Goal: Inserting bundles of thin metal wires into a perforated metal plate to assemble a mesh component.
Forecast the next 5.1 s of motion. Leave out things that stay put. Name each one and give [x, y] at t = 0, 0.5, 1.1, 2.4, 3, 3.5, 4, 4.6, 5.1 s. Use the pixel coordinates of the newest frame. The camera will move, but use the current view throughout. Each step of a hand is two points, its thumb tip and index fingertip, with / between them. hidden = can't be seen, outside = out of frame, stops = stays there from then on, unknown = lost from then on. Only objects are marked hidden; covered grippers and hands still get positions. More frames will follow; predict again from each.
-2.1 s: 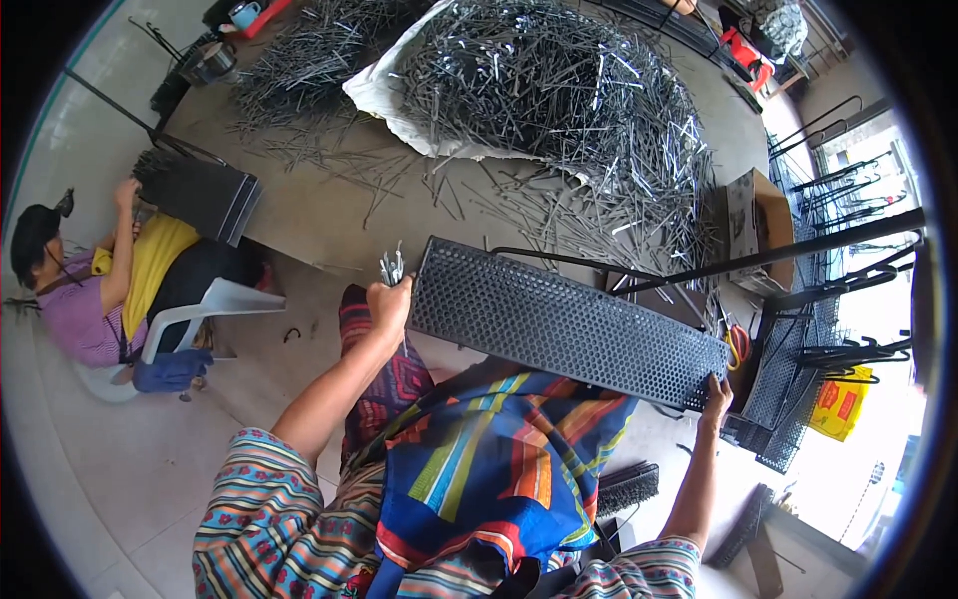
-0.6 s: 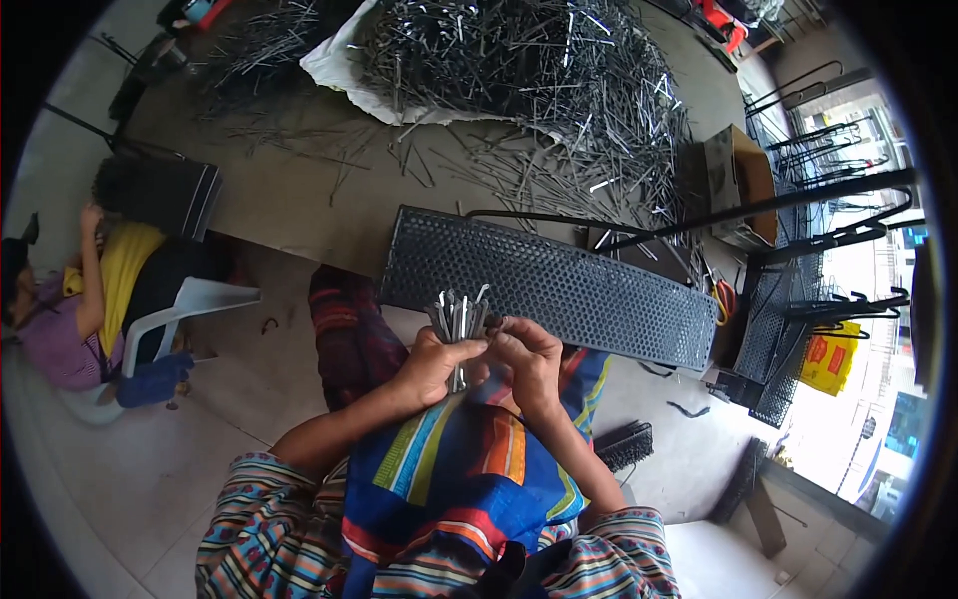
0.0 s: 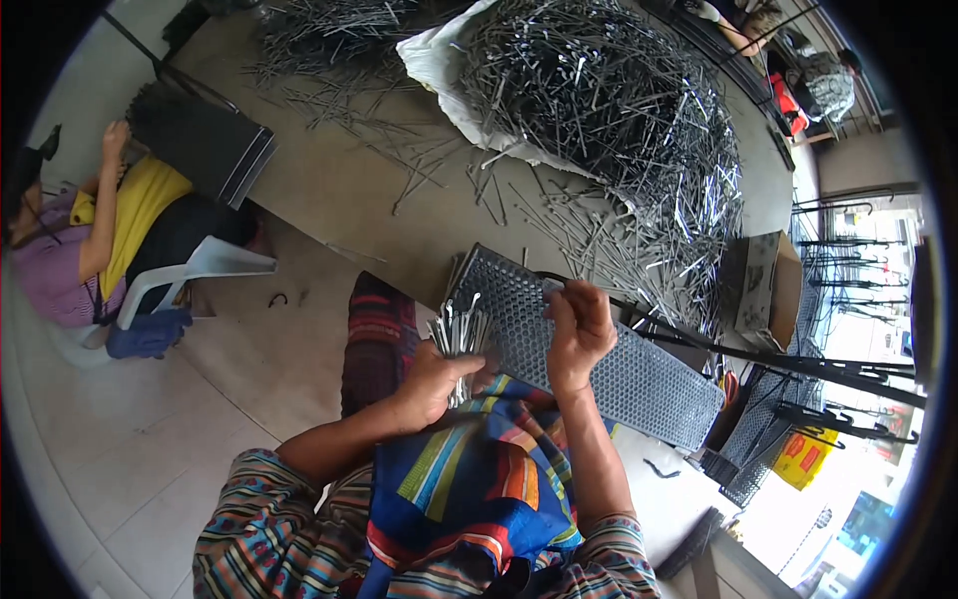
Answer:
bundle of thin metal wires: [458, 338] [448, 328] [447, 317] [445, 320] [439, 315] [445, 313] [443, 311] [451, 310] [457, 312]
thin metal wire: hidden hidden hidden [480, 315] [505, 266] hidden hidden hidden hidden
left hand: [481, 360]/[488, 353] [471, 342]/[474, 339] [468, 329]/[473, 329] [471, 333]/[477, 328] [464, 326]/[467, 319] [471, 327]/[472, 320] [469, 324]/[471, 318] [476, 325]/[478, 322] [477, 324]/[482, 320]
right hand: [559, 298]/[568, 289] [514, 255]/[515, 250] [500, 308]/[499, 290] [493, 312]/[494, 308] [536, 264]/[539, 263] [503, 271]/[503, 261] [543, 272]/[545, 269] [538, 268]/[538, 265] [503, 298]/[502, 285]

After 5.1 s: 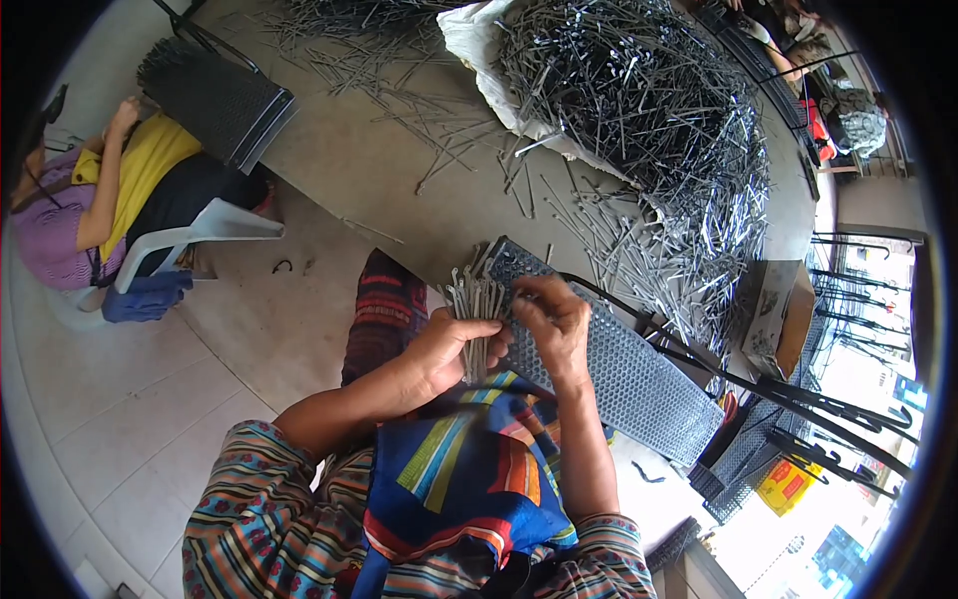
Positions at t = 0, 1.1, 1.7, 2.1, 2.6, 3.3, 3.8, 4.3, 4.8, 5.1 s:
bundle of thin metal wires: [476, 307] [477, 303] [481, 307] [489, 311] [486, 310] [490, 311] [494, 309] [497, 309] stops
left hand: [495, 322]/[501, 318] [502, 321]/[507, 315] [506, 324]/[508, 317] [512, 336]/[514, 327] [507, 325]/[510, 322] [511, 326]/[516, 324] [513, 327]/[521, 320] [518, 329]/[522, 325] stops
right hand: [525, 298]/[527, 284] [555, 301]/[557, 300] [554, 287]/[553, 273] [527, 322]/[534, 304] [595, 297]/[601, 296] [556, 291]/[559, 277] [599, 306]/[596, 309] [563, 298]/[568, 288] [612, 307]/[613, 310] [581, 295]/[584, 290]

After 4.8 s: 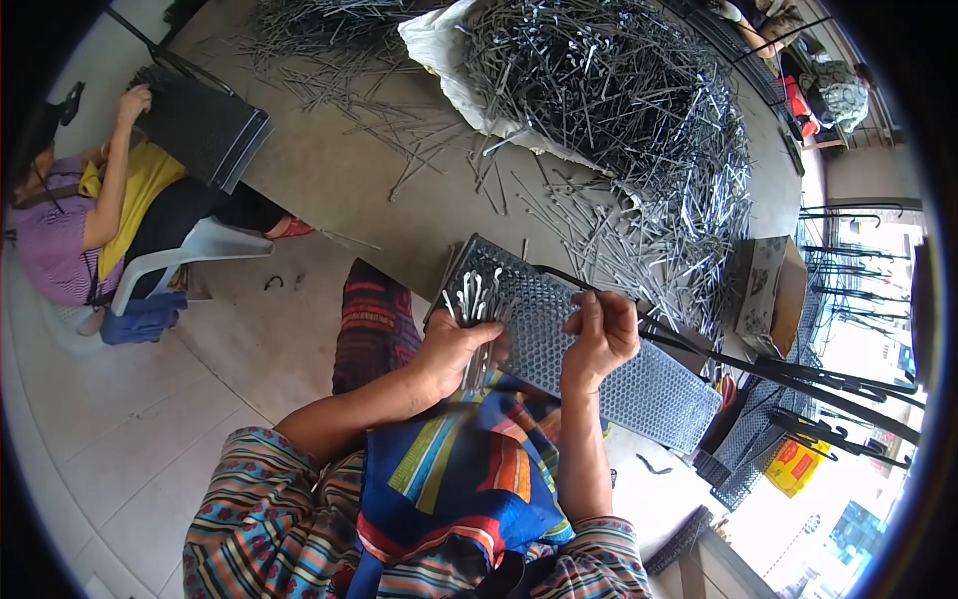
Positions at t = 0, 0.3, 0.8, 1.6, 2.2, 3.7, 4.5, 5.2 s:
bundle of thin metal wires: [474, 310] [478, 309] [481, 324] [480, 336] [474, 321] [494, 326] [496, 324] [503, 327]
left hand: [500, 328]/[502, 323] [500, 329]/[505, 325] [502, 347]/[509, 346] [500, 359]/[504, 356] [501, 339]/[504, 332] [517, 347]/[519, 347] [518, 339]/[522, 339] [525, 345]/[529, 343]
right hand: [588, 295]/[590, 299] [556, 286]/[558, 281] [575, 306]/[577, 309] [536, 330]/[541, 315] [563, 336]/[569, 334] [571, 298]/[572, 294] [600, 316]/[606, 315] [572, 307]/[574, 300]

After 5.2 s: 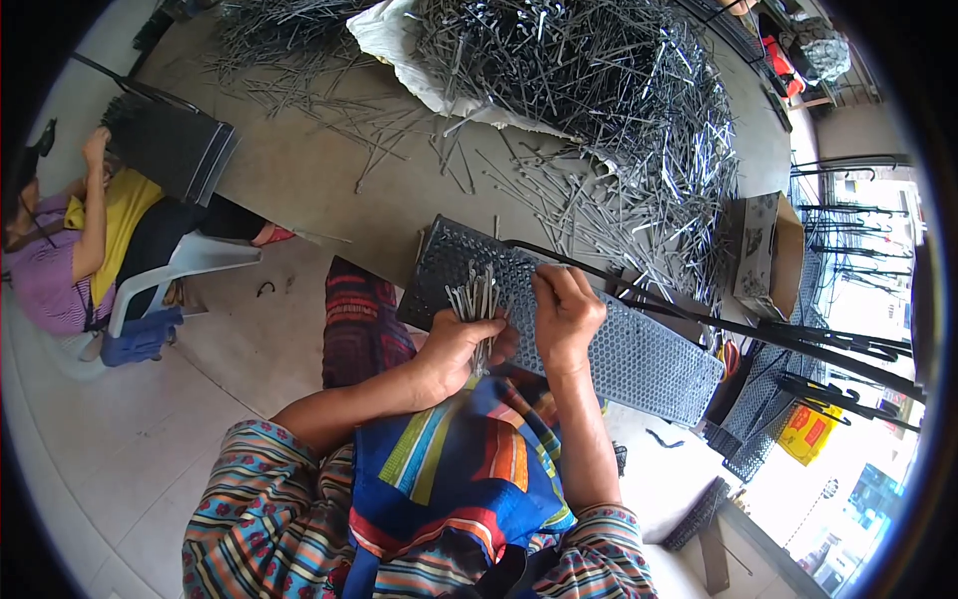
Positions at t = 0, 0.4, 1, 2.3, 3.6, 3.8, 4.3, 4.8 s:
bundle of thin metal wires: [477, 307] [481, 312] [483, 308] [485, 313] [502, 322] stops
left hand: [502, 324]/[506, 321] [507, 331]/[512, 327] [502, 328]/[510, 321] [505, 332]/[511, 333] [522, 338]/[528, 334] stops
right hand: [546, 280]/[547, 273] [526, 317]/[530, 311] [558, 277]/[560, 270] [557, 291]/[560, 285] [565, 287]/[566, 279] [559, 312]/[560, 301] [607, 297]/[615, 294] [574, 296]/[578, 286]

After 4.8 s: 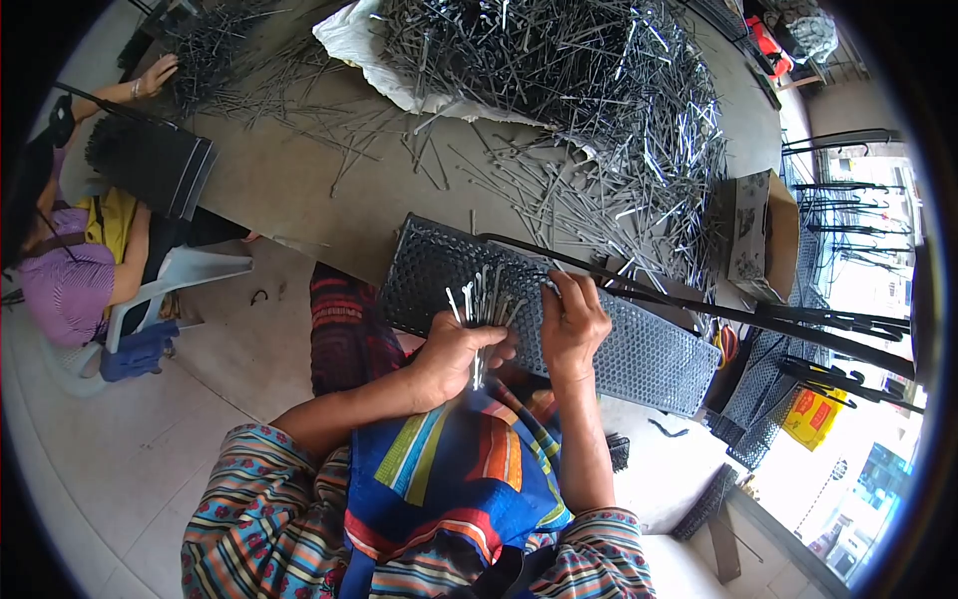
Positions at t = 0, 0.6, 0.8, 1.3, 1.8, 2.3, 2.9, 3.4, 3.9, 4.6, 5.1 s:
bundle of thin metal wires: [482, 313] [487, 315] [487, 315] [487, 316] [493, 316] [493, 318] [497, 326] [494, 324] [497, 323] [503, 329] [501, 331]
left hand: [505, 333]/[509, 326] [508, 334]/[514, 326] [508, 334]/[514, 327] [508, 336]/[515, 329] [512, 337]/[518, 333] [509, 337]/[517, 334] [516, 346]/[527, 339] [515, 345]/[520, 334] [516, 340]/[521, 335] [517, 348]/[529, 335] [515, 349]/[528, 338]
right hand: [555, 287]/[557, 276] [595, 289]/[597, 287] [568, 285]/[571, 277] [583, 308]/[585, 310] [583, 286]/[585, 283] [564, 292]/[571, 275] [534, 327]/[537, 328] [609, 293]/[614, 295] [577, 295]/[581, 287] [615, 299]/[619, 299] [586, 294]/[590, 289]

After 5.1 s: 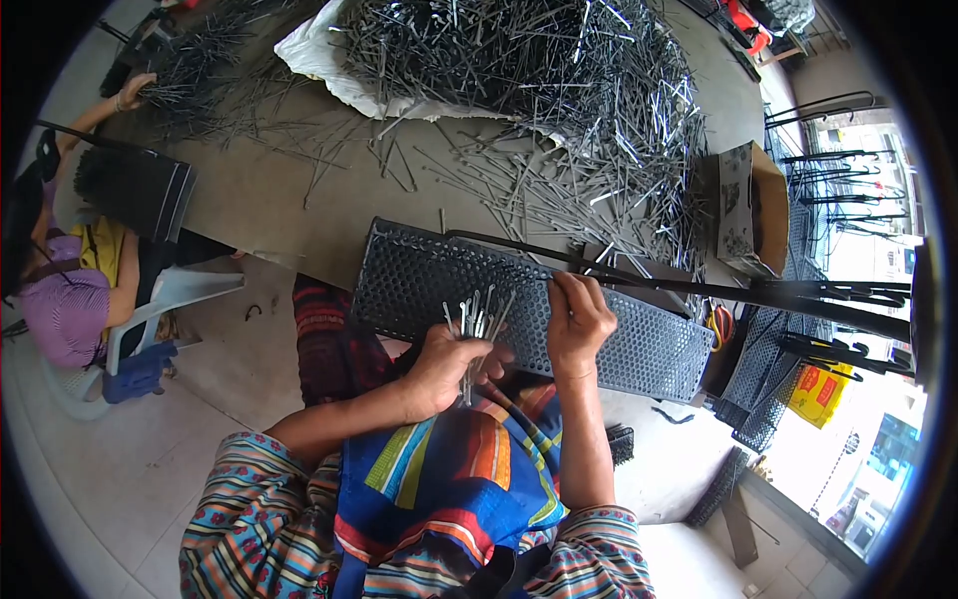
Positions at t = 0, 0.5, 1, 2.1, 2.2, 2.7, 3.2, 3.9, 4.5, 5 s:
bundle of thin metal wires: [474, 328] [480, 330] [488, 329] [490, 387] [490, 380] [499, 338] [500, 331] [508, 333] stops
thin metal wire: hidden [532, 329] [552, 277] hidden hidden hidden hidden hidden hidden hidden
left hand: [489, 345]/[503, 333] [497, 350]/[511, 339] [505, 347]/[518, 338] [493, 412]/[507, 410] [491, 406]/[506, 401] [509, 359]/[520, 360] [518, 352]/[527, 344] [524, 349]/[531, 346] stops
right hand: [557, 284]/[560, 277] [576, 298]/[578, 298] [582, 284]/[586, 281] [609, 297]/[613, 295] [590, 292]/[593, 290] [531, 337]/[532, 331] [606, 291]/[607, 289] [555, 326]/[555, 315] [605, 293]/[606, 292] [591, 292]/[592, 283]

